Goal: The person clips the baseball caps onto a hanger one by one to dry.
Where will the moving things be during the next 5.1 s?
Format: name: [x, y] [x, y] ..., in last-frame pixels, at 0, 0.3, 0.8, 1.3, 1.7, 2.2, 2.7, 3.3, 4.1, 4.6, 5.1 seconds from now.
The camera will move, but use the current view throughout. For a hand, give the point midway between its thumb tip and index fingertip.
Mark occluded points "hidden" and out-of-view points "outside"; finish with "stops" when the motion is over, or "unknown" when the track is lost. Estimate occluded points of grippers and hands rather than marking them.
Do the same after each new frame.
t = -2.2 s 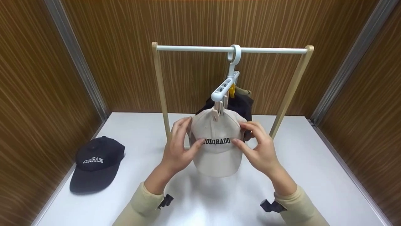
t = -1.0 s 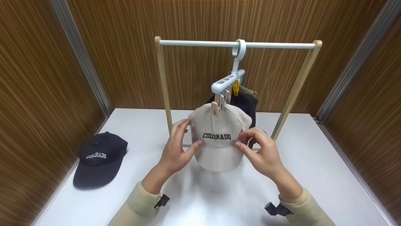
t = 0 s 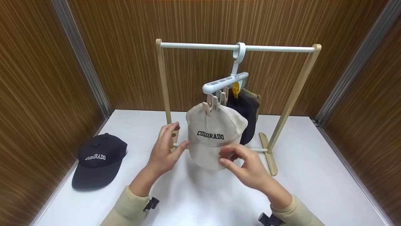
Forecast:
navy COLORADO baseball cap: [99, 161] [99, 161] [99, 161] [99, 161] [99, 161] [99, 161] [99, 161] [99, 161] [104, 151] stops
cream COLORADO baseball cap: [214, 136] [201, 122] stops
left hand: [188, 131] [180, 131] [167, 131] [154, 130] [146, 131] [138, 130] [133, 127] [122, 126] [109, 128] [104, 131] [99, 134]
right hand: [224, 155] [216, 160] [204, 165] [189, 167] [176, 166] [170, 162] [162, 159] [155, 155] [145, 154] [141, 151] [138, 150]

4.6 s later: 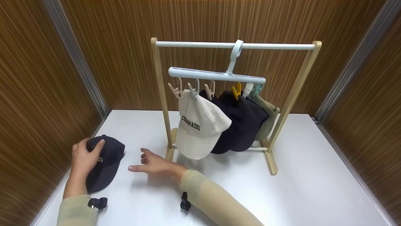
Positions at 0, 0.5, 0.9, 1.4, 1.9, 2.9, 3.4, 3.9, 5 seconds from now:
navy COLORADO baseball cap: [103, 162] [101, 162] [102, 163] [108, 167] [110, 170] [114, 171] [117, 171] [120, 171] [128, 169]
left hand: [99, 138] [93, 141] [93, 142] [100, 143] [105, 146] [112, 146] [115, 147] [118, 147] [123, 145]
right hand: [140, 157] [136, 156] [135, 154] [134, 151] [132, 153] [135, 155] [136, 152] [138, 150] [143, 147]

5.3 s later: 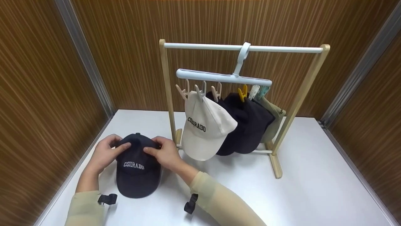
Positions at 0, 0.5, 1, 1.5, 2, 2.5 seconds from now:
navy COLORADO baseball cap: [137, 166] [141, 164] [144, 161] [147, 161] [151, 162] hidden
left hand: [131, 142] [136, 140] [139, 138] [141, 139] [145, 139] unknown
right hand: [149, 146] [151, 145] [154, 144] [157, 145] [162, 146] unknown

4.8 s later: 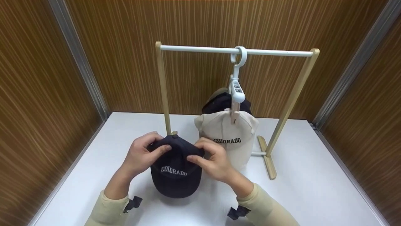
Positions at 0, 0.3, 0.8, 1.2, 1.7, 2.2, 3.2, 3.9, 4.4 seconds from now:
navy COLORADO baseball cap: [176, 167] [177, 168] [178, 169] [180, 172] [185, 175] [195, 174] [210, 173] [218, 168] hidden
left hand: [172, 146] [173, 147] [175, 148] [176, 150] [182, 152] [191, 153] [207, 150] [218, 144] unknown
right hand: [193, 154] [195, 155] [196, 158] [197, 161] [202, 163] [214, 162] [231, 158] [241, 151] unknown

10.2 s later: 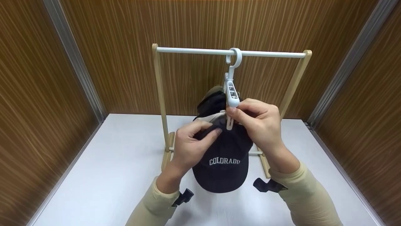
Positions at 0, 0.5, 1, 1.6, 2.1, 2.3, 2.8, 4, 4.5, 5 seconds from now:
left hand: [222, 130] [223, 128] [223, 128] [221, 129] [220, 129] [219, 130] [218, 130] [206, 139] [198, 143] unknown
right hand: [233, 110] [232, 110] [233, 112] [232, 115] [232, 118] [232, 120] [233, 127] [241, 136] [247, 140] unknown

